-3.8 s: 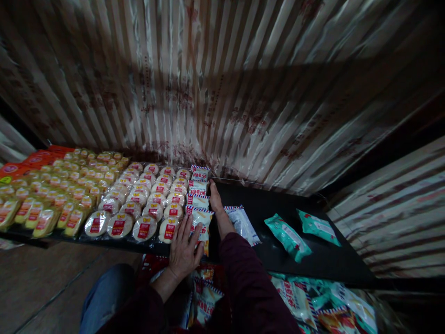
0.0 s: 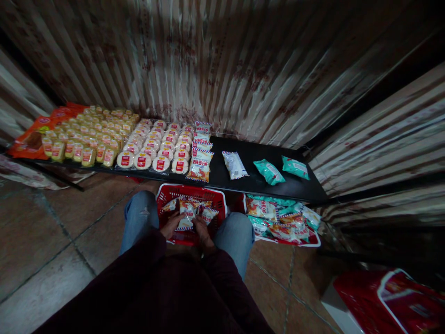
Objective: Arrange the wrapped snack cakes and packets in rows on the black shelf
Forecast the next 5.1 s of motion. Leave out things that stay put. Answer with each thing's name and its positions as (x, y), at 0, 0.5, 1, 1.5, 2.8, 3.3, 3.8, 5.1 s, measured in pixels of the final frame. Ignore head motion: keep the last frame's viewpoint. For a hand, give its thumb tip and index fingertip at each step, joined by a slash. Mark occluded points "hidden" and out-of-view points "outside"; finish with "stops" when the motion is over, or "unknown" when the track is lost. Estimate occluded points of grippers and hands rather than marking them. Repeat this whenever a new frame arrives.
white and orange snack packet with striped edges: (186, 217) (186, 221) (189, 218) (192, 216) (190, 210) (194, 211) (193, 213) (190, 209)
right hand: (192, 217)/(190, 216) (193, 218)/(194, 214) (200, 215)/(199, 215) (208, 213)/(204, 215) (195, 215)/(196, 215) (200, 215)/(198, 215) (197, 217)/(196, 215) (193, 217)/(194, 210)

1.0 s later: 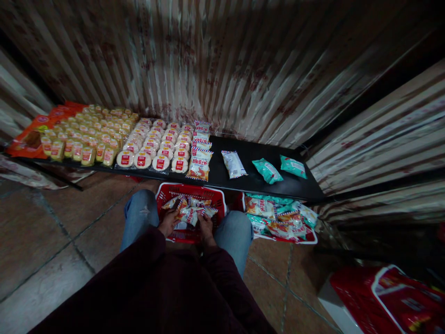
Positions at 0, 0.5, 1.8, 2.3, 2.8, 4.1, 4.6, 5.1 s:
left hand: (179, 210)/(177, 211) (180, 213)/(179, 212) (179, 212)/(179, 211) (185, 218)/(182, 217) (185, 218)/(184, 211) (189, 213)/(187, 207) (190, 211)/(186, 208) (187, 214)/(186, 212)

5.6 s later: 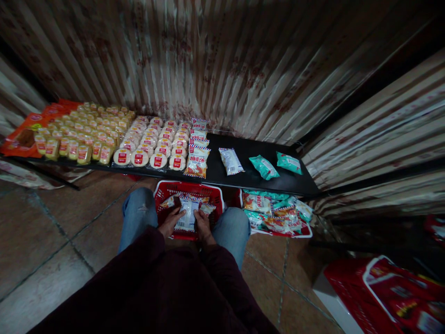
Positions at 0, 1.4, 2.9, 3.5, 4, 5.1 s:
white and orange snack packet with striped edges: (187, 214) (186, 215) (195, 208) (191, 212) (193, 209) (213, 195)
left hand: (187, 211)/(185, 207) (180, 207)/(182, 208) (181, 209)/(182, 206) (186, 210)/(186, 210) (189, 213)/(187, 209) (208, 200)/(206, 194)
right hand: (195, 211)/(194, 210) (196, 211)/(194, 210) (193, 213)/(196, 207) (193, 213)/(192, 208) (196, 216)/(196, 210) (219, 197)/(216, 194)

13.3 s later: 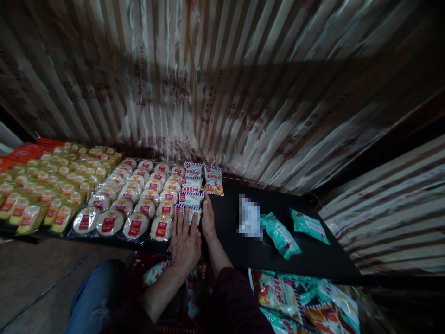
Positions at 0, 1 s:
right hand: (207, 200)/(205, 193) (215, 186)/(209, 181)

